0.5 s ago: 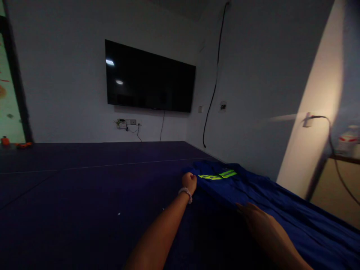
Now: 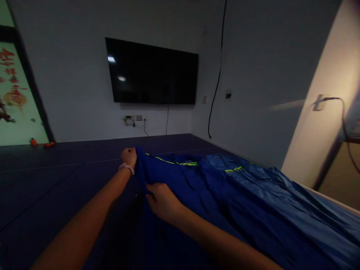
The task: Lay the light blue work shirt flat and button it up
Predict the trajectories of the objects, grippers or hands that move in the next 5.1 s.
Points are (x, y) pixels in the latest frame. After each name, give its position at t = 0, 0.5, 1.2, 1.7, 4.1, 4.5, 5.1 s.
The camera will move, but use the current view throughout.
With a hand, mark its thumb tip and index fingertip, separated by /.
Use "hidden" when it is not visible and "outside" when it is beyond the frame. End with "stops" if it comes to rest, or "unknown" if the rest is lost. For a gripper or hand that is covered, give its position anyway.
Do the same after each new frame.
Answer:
dark blue work jacket with yellow stripes: (194, 206) (132, 234) (148, 225) (216, 200) stops
light blue work shirt: (287, 202) (287, 202) (287, 202) (287, 202) hidden (174, 205) (148, 243)
left hand: (132, 149)/(136, 153) (96, 180)/(93, 179) (137, 194)/(135, 186) (117, 195)/(113, 188) unknown
right hand: (147, 197)/(141, 192) (161, 204)/(157, 193) (211, 195)/(205, 191) (238, 204)/(238, 198) unknown

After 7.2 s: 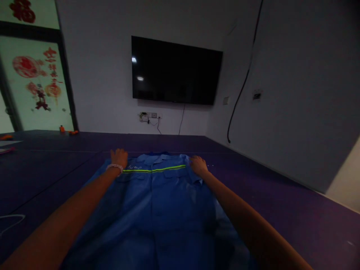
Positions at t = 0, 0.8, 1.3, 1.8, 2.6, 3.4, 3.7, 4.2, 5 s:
light blue work shirt: (153, 210) (153, 217) (158, 210) (154, 213) (158, 215) (156, 209) stops
left hand: (124, 158)/(128, 157) (146, 180)/(145, 182) (153, 174)/(154, 169) (153, 172)/(156, 169) (154, 173)/(156, 172) (153, 171)/(155, 176) (153, 171)/(155, 174) stops
right hand: (191, 163)/(189, 160) (160, 175)/(158, 179) (157, 172)/(158, 170) (157, 174)/(155, 174) (159, 173)/(157, 173) stops

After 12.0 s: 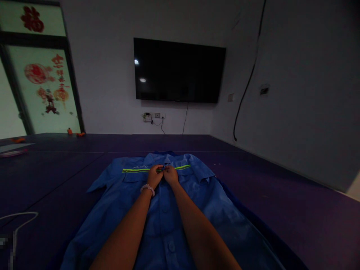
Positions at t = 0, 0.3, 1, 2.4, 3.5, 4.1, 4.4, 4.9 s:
right hand: (164, 172)/(163, 170) (164, 172)/(163, 170) (163, 169)/(163, 169) (164, 168)/(163, 173) (165, 169)/(164, 174) (167, 167)/(165, 169) (167, 166)/(165, 168) (170, 166)/(167, 164)

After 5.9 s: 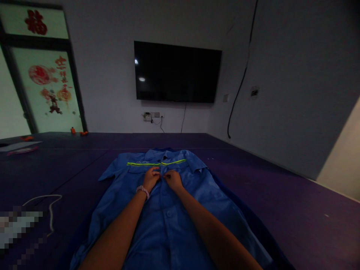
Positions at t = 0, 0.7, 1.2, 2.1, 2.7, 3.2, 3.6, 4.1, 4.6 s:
left hand: (161, 176)/(160, 169) (162, 174)/(160, 181) (162, 174)/(160, 180) (162, 177)/(163, 175) stops

